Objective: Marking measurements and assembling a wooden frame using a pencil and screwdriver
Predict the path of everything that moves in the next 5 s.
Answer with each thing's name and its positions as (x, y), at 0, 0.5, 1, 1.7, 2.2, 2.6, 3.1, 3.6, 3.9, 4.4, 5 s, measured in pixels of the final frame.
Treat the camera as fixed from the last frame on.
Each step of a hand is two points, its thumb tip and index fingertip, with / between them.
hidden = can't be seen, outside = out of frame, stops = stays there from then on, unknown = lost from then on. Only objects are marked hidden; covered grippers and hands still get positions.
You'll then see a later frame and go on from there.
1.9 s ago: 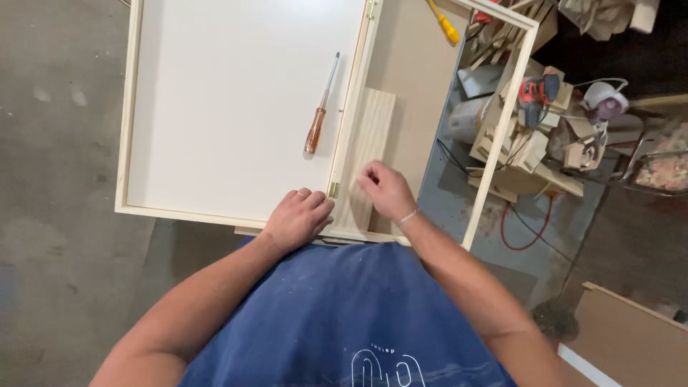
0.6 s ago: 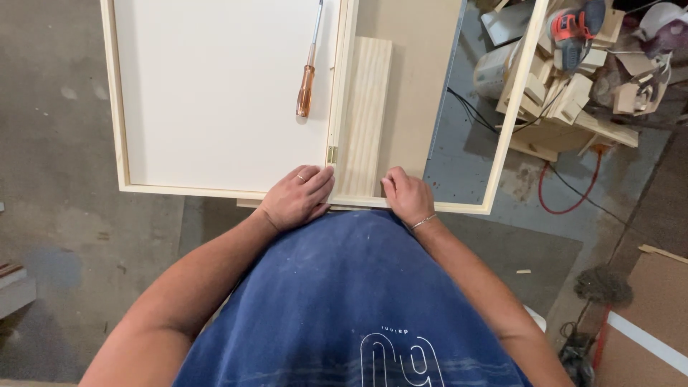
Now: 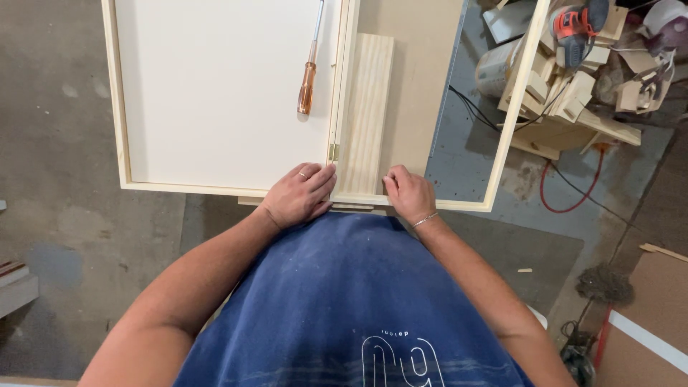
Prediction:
hinged wooden lid frame: (433, 89) (434, 90) (430, 68) stops
left hand: (334, 201)/(336, 177) (332, 201)/(336, 177) (331, 202)/(334, 180) (329, 202)/(330, 183) stops
right hand: (386, 180)/(393, 179) (387, 179)/(392, 178) (389, 176)/(392, 178) (343, 149)/(345, 151) (343, 143)/(346, 147) (345, 146)/(350, 148) (345, 144)/(350, 146) (346, 144)/(351, 147) (346, 146)/(353, 146) (343, 149)/(349, 151) (341, 151)/(348, 154)

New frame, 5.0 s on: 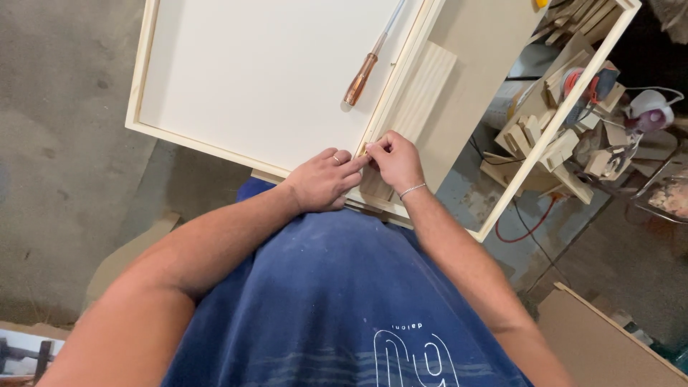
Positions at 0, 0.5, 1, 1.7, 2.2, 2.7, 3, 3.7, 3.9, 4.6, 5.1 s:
yellow screwdriver: (541, 3) (541, 3) (541, 3) outside (529, 58) (446, 192) (403, 180) (387, 173) (386, 172) (378, 167) (387, 160)
right hand: (368, 148)/(373, 152) (369, 148)/(376, 149) (354, 75)/(375, 67) (506, 5)/outside (522, 69)/(523, 68) (458, 187)/(461, 179) (415, 175)/(420, 169) (403, 169)/(408, 165) (401, 168)/(407, 163) (391, 163)/(398, 159) (403, 155)/(413, 150)

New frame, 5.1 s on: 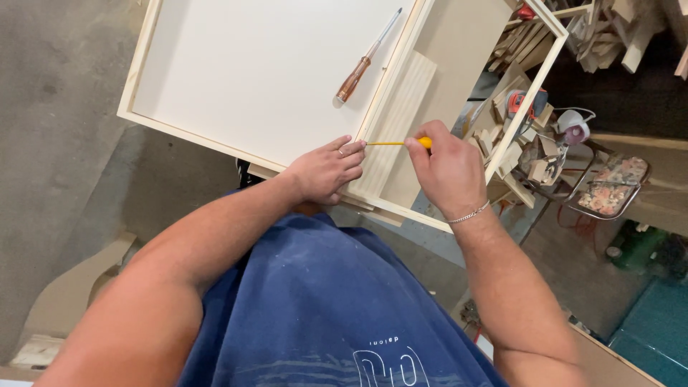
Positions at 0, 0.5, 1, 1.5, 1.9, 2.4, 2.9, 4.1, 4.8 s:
yellow screwdriver: (406, 143) (406, 146) (400, 147) (390, 146) (387, 145) (403, 142) (400, 144) (404, 146) (391, 145)
right hand: (411, 144)/(419, 140) (408, 149)/(430, 147) (403, 150)/(414, 146) (395, 154)/(402, 142) (385, 148)/(395, 139) (409, 145)/(432, 146) (403, 149)/(417, 134) (419, 141)/(424, 152) (421, 143)/(418, 150)

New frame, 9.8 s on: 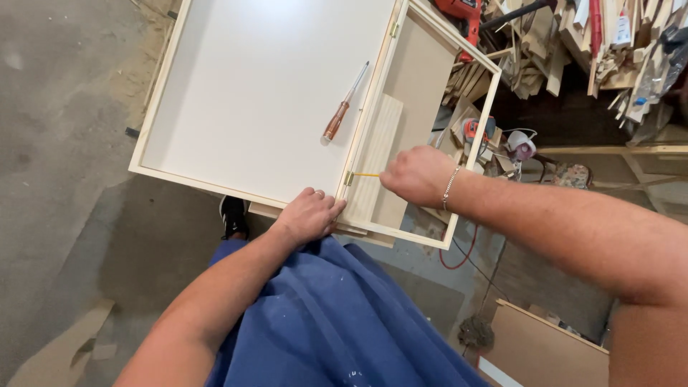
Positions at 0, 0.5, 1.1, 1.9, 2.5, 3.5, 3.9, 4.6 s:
yellow screwdriver: (373, 175) (373, 175) (394, 179) (389, 177) (401, 179) (387, 177) (377, 173) (370, 172)
left hand: (335, 223)/(345, 202) (338, 222)/(345, 202) (336, 221)/(345, 202) (335, 227)/(343, 203) (343, 218)/(347, 188) (345, 217)/(348, 188) (345, 216)/(348, 188) (343, 222)/(338, 220)

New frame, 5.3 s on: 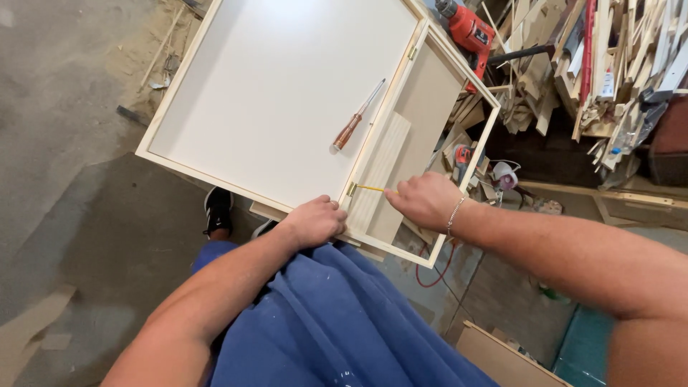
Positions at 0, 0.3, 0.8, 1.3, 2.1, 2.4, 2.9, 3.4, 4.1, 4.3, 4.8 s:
yellow screwdriver: (378, 190) (387, 192) (380, 190) (381, 189) (453, 244) (451, 249) (444, 231) (518, 258) (456, 249) (434, 246) (426, 246)
brown-handled screwdriver: (359, 115) (359, 115) (359, 115) (359, 115) (359, 120) (359, 123) (400, 188) (392, 189) stops
hinged wooden lid frame: (423, 155) (423, 155) (423, 155) (423, 155) (423, 155) (423, 155) (422, 163) (506, 176) (299, 89) (304, 89) (310, 91)
left hand: (340, 229)/(333, 231) (340, 230)/(336, 229) (345, 237)/(340, 235) (348, 239)/(341, 237) (350, 152)/(340, 133) (353, 147)/(340, 142) (397, 215)/(396, 191) (443, 293)/(438, 265) (277, 205)/(271, 218) (269, 202)/(264, 217) (250, 195)/(237, 217)
right hand: (405, 200)/(399, 197) (402, 197)/(394, 193) (400, 196)/(400, 196) (404, 196)/(402, 198) (446, 249)/(443, 260) (440, 253)/(432, 259) (437, 240)/(427, 239) (519, 264)/(484, 255) (444, 260)/(432, 255) (423, 257)/(415, 250) (412, 259)/(404, 254)

